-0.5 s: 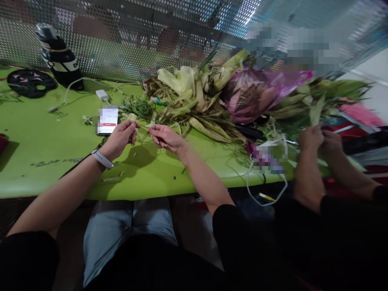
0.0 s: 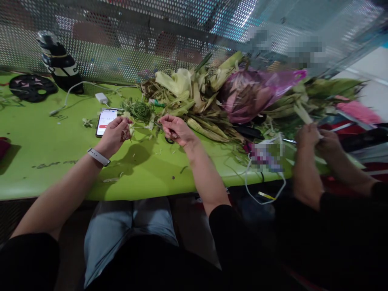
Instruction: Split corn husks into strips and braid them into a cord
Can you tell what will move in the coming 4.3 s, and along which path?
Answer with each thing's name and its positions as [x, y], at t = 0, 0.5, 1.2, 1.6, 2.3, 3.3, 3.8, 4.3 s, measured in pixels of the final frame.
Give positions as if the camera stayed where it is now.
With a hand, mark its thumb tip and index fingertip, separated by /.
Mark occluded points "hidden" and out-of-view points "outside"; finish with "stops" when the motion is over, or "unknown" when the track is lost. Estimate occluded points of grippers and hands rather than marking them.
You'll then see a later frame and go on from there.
pale corn husk bundle: [129, 124] [130, 126] [130, 124] [130, 125] [142, 133] [148, 145] stops
thin corn husk strip: hidden hidden [181, 118] [193, 101] [150, 142] hidden hidden hidden
left hand: [130, 117]/[130, 123] [132, 118]/[131, 124] [131, 121]/[133, 125] [130, 121]/[133, 124] [146, 135]/[144, 139] [150, 147]/[146, 152] stops
right hand: [160, 121]/[162, 122] [183, 115]/[186, 114] [177, 124]/[175, 123] [187, 101]/[185, 106] [149, 142]/[151, 145] [143, 129]/[150, 133] stops

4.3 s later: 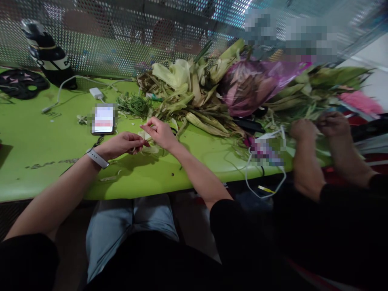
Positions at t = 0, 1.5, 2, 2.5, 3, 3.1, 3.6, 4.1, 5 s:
pale corn husk bundle: [148, 142] [139, 132] [139, 135] [143, 130] [144, 131] [145, 131] [146, 129] [146, 129] [143, 126]
left hand: [148, 144]/[146, 149] [136, 128]/[137, 131] [141, 130]/[137, 135] [142, 133]/[141, 135] [141, 136]/[143, 138] [142, 138]/[144, 141] [140, 140]/[143, 140] [141, 140]/[145, 140] [136, 130]/[138, 128]
right hand: [139, 125]/[145, 130] [135, 135]/[137, 138] [140, 140]/[140, 143] [144, 131]/[145, 134] [143, 131]/[143, 133] [143, 128]/[144, 131] [142, 126]/[147, 129] [141, 126]/[148, 130] [142, 135]/[142, 131]

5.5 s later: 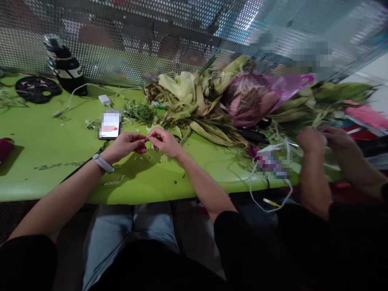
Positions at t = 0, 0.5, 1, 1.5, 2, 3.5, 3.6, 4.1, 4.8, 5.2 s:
pale corn husk bundle: [149, 137] [148, 134] [149, 140] [152, 129] [151, 130] [152, 138] [154, 138] [146, 137] [149, 132] [151, 136]
left hand: [150, 142]/[149, 142] [147, 138]/[146, 140] [146, 141]/[147, 141] [148, 139]/[147, 137] [148, 135]/[144, 139] [151, 140]/[147, 142] [150, 139]/[148, 141] [145, 136]/[143, 137] [145, 134]/[144, 136] [149, 137]/[147, 133]
right hand: [146, 138]/[149, 140] [148, 140]/[150, 142] [144, 139]/[151, 143] [147, 131]/[152, 135] [147, 131]/[147, 134] [155, 127]/[154, 131] [156, 124]/[156, 129] [147, 137]/[147, 139] [144, 142]/[144, 144] [155, 133]/[156, 136]

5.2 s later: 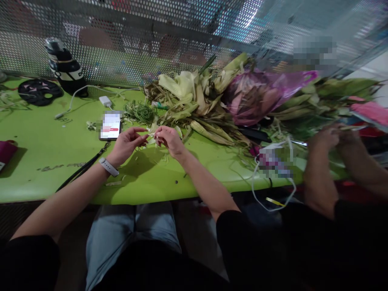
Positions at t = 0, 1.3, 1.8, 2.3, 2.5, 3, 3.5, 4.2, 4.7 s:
pale corn husk bundle: [152, 136] [151, 138] [149, 137] [144, 138] [142, 137] [142, 139] [144, 139] [145, 142] [149, 145]
left hand: [150, 137]/[148, 133] [150, 140]/[146, 141] [147, 135]/[142, 137] [146, 134]/[141, 136] [144, 132]/[140, 134] [145, 133]/[141, 135] [149, 139]/[143, 138] [145, 139]/[143, 136] [151, 145]/[147, 146]
right hand: [155, 134]/[156, 137] [164, 125]/[166, 127] [161, 129]/[164, 132] [147, 142]/[149, 145] [146, 141]/[145, 139] [144, 139]/[146, 142] [149, 131]/[149, 135] [147, 137]/[151, 139] [149, 134]/[154, 138]

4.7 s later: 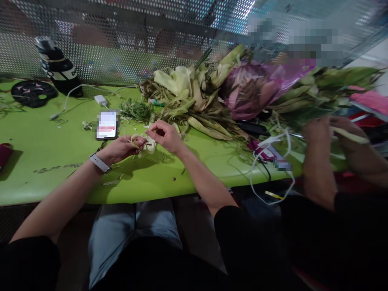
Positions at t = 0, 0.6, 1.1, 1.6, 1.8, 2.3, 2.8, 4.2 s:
pale corn husk bundle: [145, 143] [143, 143] [142, 144] [143, 143] [141, 143] [142, 143] [139, 135] [141, 134]
left hand: [146, 143]/[144, 145] [143, 142]/[141, 140] [140, 140]/[139, 140] [141, 142]/[140, 138] [141, 141]/[140, 138] [140, 141]/[138, 137] [140, 140]/[142, 135] [144, 140]/[140, 132]
right hand: [144, 132]/[150, 136] [143, 132]/[152, 138] [143, 139]/[147, 142] [145, 143]/[144, 141] [139, 146]/[142, 142] [144, 142]/[145, 143] [141, 147]/[137, 148] [145, 137]/[146, 138]

